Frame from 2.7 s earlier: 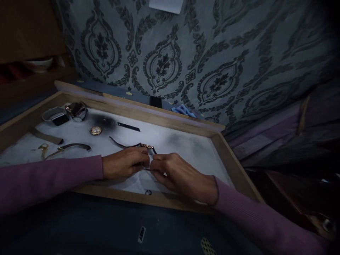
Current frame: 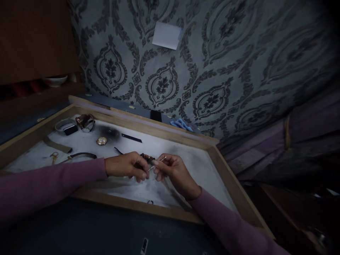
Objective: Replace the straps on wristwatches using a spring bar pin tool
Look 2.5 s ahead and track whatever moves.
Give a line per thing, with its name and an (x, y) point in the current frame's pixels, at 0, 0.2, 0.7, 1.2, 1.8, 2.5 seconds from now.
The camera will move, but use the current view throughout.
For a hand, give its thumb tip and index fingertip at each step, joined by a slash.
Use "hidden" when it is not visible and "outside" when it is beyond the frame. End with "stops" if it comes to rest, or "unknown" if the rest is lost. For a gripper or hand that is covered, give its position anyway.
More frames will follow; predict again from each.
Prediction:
thin metal spring bar pin tool: (158, 162) (158, 162) (156, 159) (167, 146) (168, 172) (164, 183)
left hand: (147, 178)/(148, 179) (149, 178)/(147, 181) (150, 175)/(149, 178) (149, 179)/(148, 178) (149, 176)/(160, 180) (148, 175)/(159, 183)
right hand: (153, 161)/(156, 166) (151, 162)/(156, 167) (153, 159)/(151, 162) (166, 142)/(167, 148) (168, 168)/(169, 173) (166, 185)/(169, 190)

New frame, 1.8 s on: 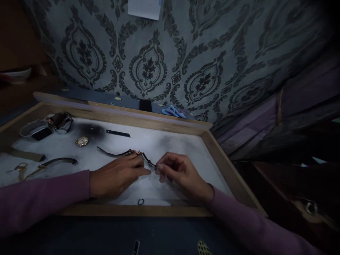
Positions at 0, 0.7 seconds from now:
thin metal spring bar pin tool: (156, 168) (154, 178)
right hand: (155, 164)/(157, 169) (157, 180)/(160, 185)

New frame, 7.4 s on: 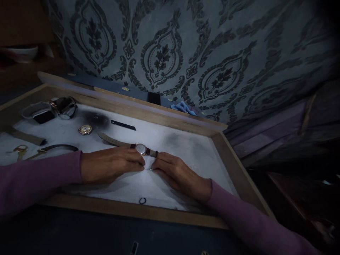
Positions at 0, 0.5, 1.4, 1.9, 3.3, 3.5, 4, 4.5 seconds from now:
thin metal spring bar pin tool: (151, 169) (146, 169) (153, 155) (157, 153) (158, 176) (157, 176) stops
left hand: (133, 166)/(145, 176) (141, 166)/(137, 174) (142, 162)/(139, 168) (143, 165)/(142, 170) (146, 174)/(143, 176) (145, 172)/(146, 175) (133, 178)/(148, 182) (133, 179)/(148, 183)
right hand: (154, 167)/(149, 171) (151, 168)/(145, 173) (146, 159)/(148, 156) (149, 155)/(152, 156) (158, 174)/(156, 179) (159, 174)/(156, 179) (158, 175)/(156, 180) (157, 175)/(155, 180)

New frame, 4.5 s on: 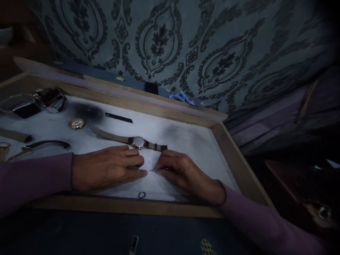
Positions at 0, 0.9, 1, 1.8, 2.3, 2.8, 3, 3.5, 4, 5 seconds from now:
thin metal spring bar pin tool: (154, 170) (154, 170) (154, 170) (153, 171) (152, 171) (152, 171) (151, 170) (150, 169) (148, 170) (146, 170)
left hand: (131, 174)/(147, 178) (130, 174)/(146, 180) (131, 174)/(146, 181) (130, 171)/(145, 180) (128, 169)/(145, 181) (127, 169)/(143, 180) (138, 166)/(144, 172) (141, 168)/(138, 173) (138, 166)/(139, 174) (141, 168)/(137, 174)
right hand: (156, 169)/(154, 174) (156, 169)/(153, 176) (155, 169)/(151, 175) (155, 169)/(152, 176) (155, 170)/(154, 175) (155, 169)/(154, 174) (154, 169)/(153, 173) (151, 170)/(149, 174) stops

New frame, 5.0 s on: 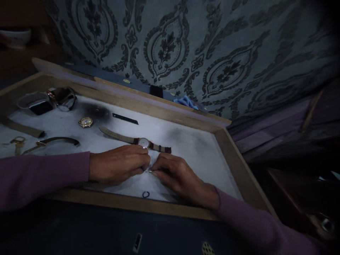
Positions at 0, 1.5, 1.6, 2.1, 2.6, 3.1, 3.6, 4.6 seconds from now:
thin metal spring bar pin tool: (151, 171) (149, 168) (149, 168) (144, 168) (143, 168) (151, 160) (150, 165) (160, 154)
left hand: (146, 168)/(143, 174) (143, 168)/(141, 172) (142, 169)/(142, 172) (142, 165)/(142, 170) (141, 165)/(142, 171) (141, 166)/(141, 170) (140, 163)/(141, 168) (141, 166)/(143, 167)
right hand: (153, 171)/(153, 176) (148, 167)/(147, 172) (148, 167)/(147, 172) (146, 169)/(147, 175) (145, 169)/(145, 174) (145, 162)/(149, 167) (148, 166)/(151, 171) (153, 151)/(158, 159)

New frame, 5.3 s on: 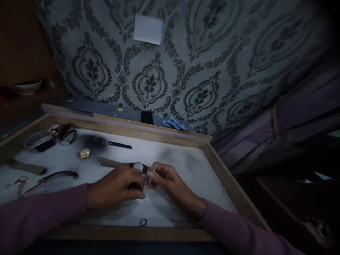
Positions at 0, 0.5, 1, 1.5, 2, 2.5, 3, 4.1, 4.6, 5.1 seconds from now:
wristwatch with brown leather strap: (138, 167) (138, 167) (138, 168) (137, 168) (138, 171) (137, 170) (138, 174) (135, 174) (137, 174) (138, 173)
thin metal spring bar pin tool: (152, 174) (156, 178) (156, 169) (156, 162) (155, 169) (157, 166) (155, 168) (147, 166) stops
left hand: (145, 196)/(140, 197) (148, 171)/(148, 174) (142, 157)/(142, 160) (138, 172)/(137, 168) (141, 173)/(138, 175) (139, 177)/(143, 172) (137, 186)/(143, 178) (145, 183)/(137, 181) (143, 179)/(135, 180) (142, 179)/(133, 179)
right hand: (146, 172)/(149, 179) (151, 173)/(151, 186) (154, 168)/(153, 176) (154, 161)/(153, 168) (152, 172)/(146, 175) (153, 170)/(149, 175) (151, 173)/(147, 178) (147, 164)/(146, 172) (148, 168)/(145, 175) (149, 168)/(145, 176)

